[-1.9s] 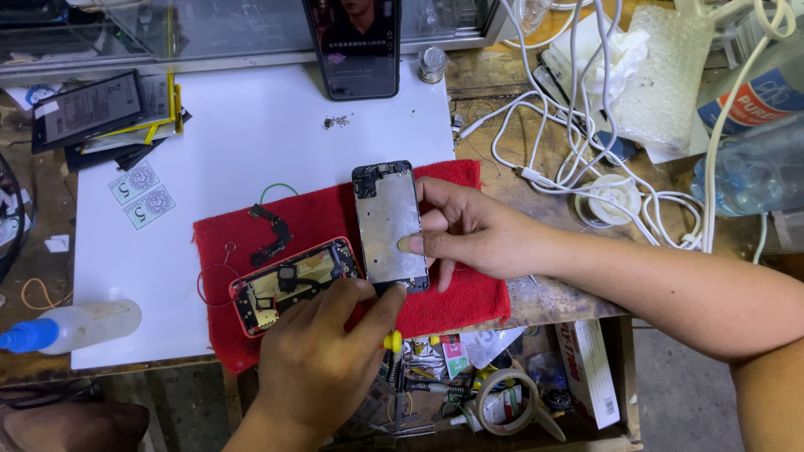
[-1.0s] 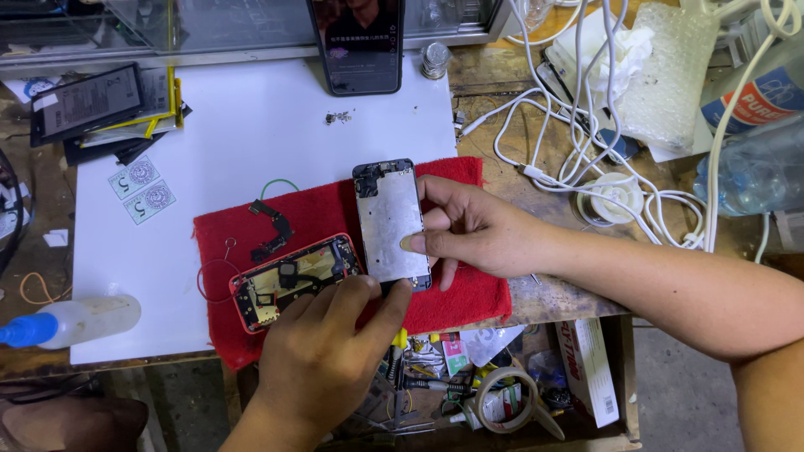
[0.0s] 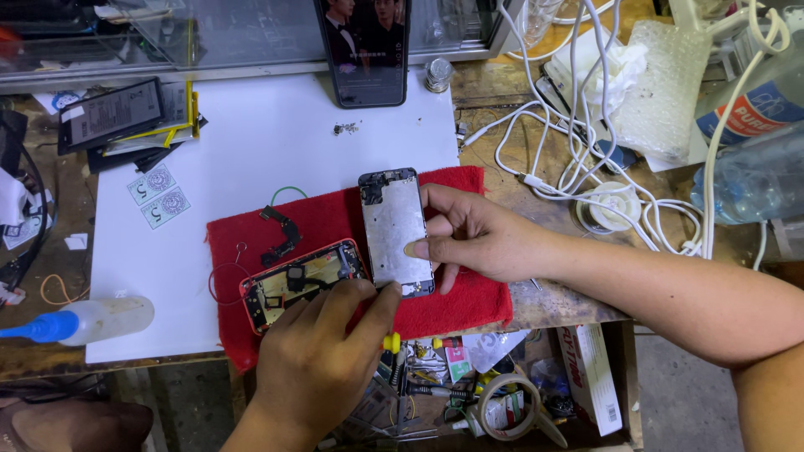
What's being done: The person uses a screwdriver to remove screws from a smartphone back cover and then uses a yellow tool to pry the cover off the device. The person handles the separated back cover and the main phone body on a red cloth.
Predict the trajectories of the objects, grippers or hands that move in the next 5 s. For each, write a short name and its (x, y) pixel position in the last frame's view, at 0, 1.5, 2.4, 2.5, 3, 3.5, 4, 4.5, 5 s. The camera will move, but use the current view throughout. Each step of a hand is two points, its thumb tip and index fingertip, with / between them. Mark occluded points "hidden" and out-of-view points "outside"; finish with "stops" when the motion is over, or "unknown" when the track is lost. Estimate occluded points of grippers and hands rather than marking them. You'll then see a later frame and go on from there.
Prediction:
phone screen panel with silver metal backplate: (397, 234) (398, 247) (402, 255) (401, 255) (384, 257) (392, 248) (420, 250) (412, 252) (411, 250)
orange screwdriver with yellow cap: (391, 342) (283, 290) (290, 287) (291, 289) (386, 384) (408, 382) (422, 360) (411, 359) (410, 356)
left hand: (379, 319)/(391, 287) (334, 267)/(340, 255) (351, 274)/(343, 281) (351, 275)/(343, 280) (365, 331)/(373, 309) (390, 328)/(397, 319) (413, 326)/(418, 309) (398, 336)/(408, 306) (396, 343)/(408, 301)
right hand: (420, 249)/(397, 222) (435, 238)/(431, 220) (434, 249)/(441, 244) (431, 249)/(439, 244) (436, 242)/(408, 232) (423, 274)/(417, 278) (420, 218)/(444, 201) (428, 255)/(417, 243) (433, 280)/(418, 265)

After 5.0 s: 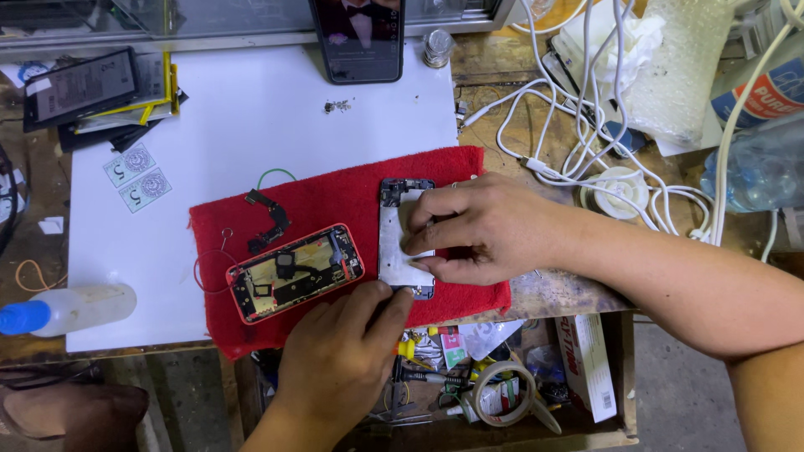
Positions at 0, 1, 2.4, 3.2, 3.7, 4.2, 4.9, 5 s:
orange screwdriver with yellow cap: (404, 349) (125, 317) (210, 251) (315, 262) (349, 256) (356, 269) stops
left hand: (390, 334)/(403, 292) (176, 284)/(182, 279) (248, 264)/(161, 253) (344, 280)/(260, 252) (377, 279)/(303, 248) (382, 286)/(327, 269) (388, 288)/(329, 272) (385, 291)/(332, 274)
right hand: (430, 271)/(414, 254) (429, 262)/(409, 251) (419, 273)/(402, 263) (413, 289)/(401, 262) (417, 280)/(409, 265) stops

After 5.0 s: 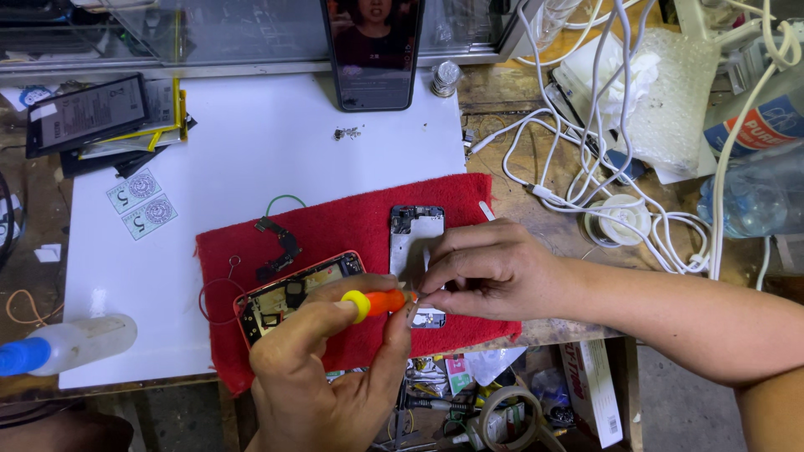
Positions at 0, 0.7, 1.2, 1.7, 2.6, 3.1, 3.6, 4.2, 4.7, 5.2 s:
orange screwdriver with yellow cap: (381, 301) (358, 302) (372, 313) (373, 308) (372, 307) (372, 306) (402, 334) (410, 337) (420, 360) (417, 352)
left hand: (403, 320)/(352, 306) (382, 318)/(310, 293) (397, 327)/(335, 307) (397, 325)/(338, 303) (395, 327)/(335, 302) (395, 325)/(335, 300) (425, 348)/(391, 340) (422, 356)/(409, 341) (432, 388)/(423, 370) (427, 385)/(414, 369)
right hand: (435, 306)/(431, 292) (449, 300)/(414, 291) (455, 304)/(426, 317) (457, 309)/(423, 324) stops

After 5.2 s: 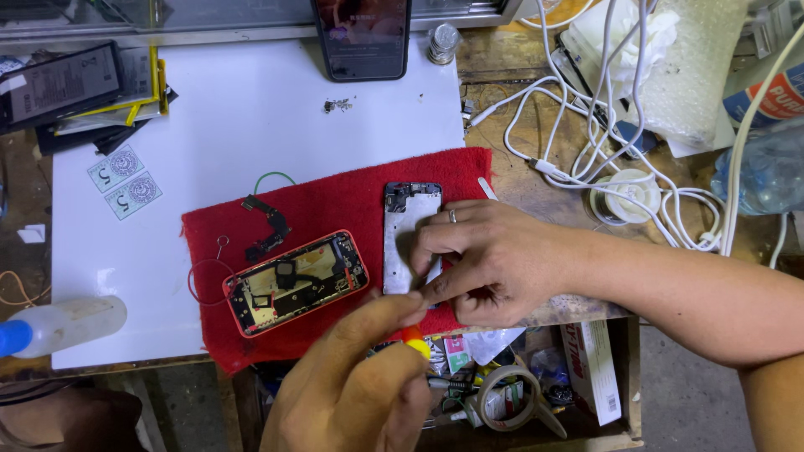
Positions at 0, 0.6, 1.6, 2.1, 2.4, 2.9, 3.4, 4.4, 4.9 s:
orange screwdriver with yellow cap: (413, 340) (404, 328) (337, 316) (375, 317) (376, 313) (405, 344) (407, 340) (411, 326) (384, 317)
left hand: (424, 374)/(409, 359) (415, 364)/(406, 335) (353, 327)/(309, 319) (388, 322)/(346, 320) (390, 320)/(349, 314) (412, 375)/(409, 353) (419, 362)/(405, 344) (423, 354)/(407, 335) (405, 325)/(362, 316)

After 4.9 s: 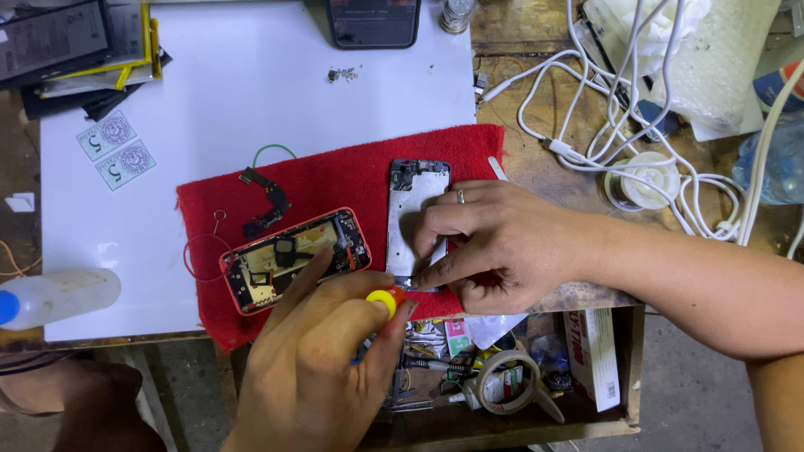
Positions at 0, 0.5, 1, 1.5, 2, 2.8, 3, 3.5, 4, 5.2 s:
orange screwdriver with yellow cap: (389, 299) (392, 299) (395, 300) (396, 306) (413, 311) (401, 311) (403, 308) (404, 306) (395, 290) (385, 290)
left hand: (411, 307)/(367, 297) (414, 308)/(367, 299) (410, 310)/(373, 302) (423, 313)/(386, 312) (416, 321)/(396, 312) (428, 328)/(401, 315) (421, 323)/(399, 312) (426, 320)/(399, 308) (416, 290)/(375, 282) (411, 292)/(358, 285)

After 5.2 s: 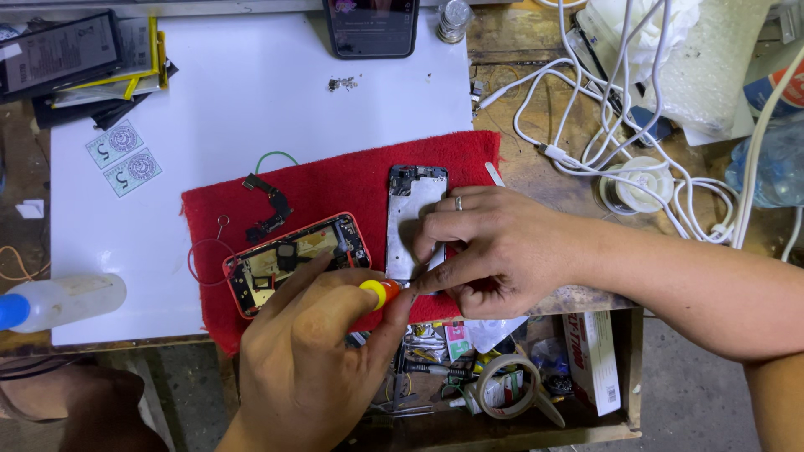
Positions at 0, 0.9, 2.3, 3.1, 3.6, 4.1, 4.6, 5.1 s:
phone screen panel with silver metal backplate: (416, 230) (413, 238) (417, 225) (396, 237) (373, 273) stops
orange screwdriver with yellow cap: (384, 291) (400, 323) (378, 295) (263, 288) (240, 286) (187, 272) (209, 286) (179, 247)
left hand: (410, 294)/(358, 287) (427, 322)/(393, 329) (410, 294)/(350, 295) (302, 290)/(211, 291) (282, 292)/(172, 294) (229, 280)/(116, 275) (248, 294)/(144, 289) (205, 284)/(169, 255)
right hand: (462, 290)/(423, 297) (459, 294)/(424, 300) (456, 289)/(423, 287) (425, 282)/(399, 260) (368, 269)/(341, 234) (335, 262)/(307, 236) (332, 282)/(305, 253) (325, 298)/(309, 272)

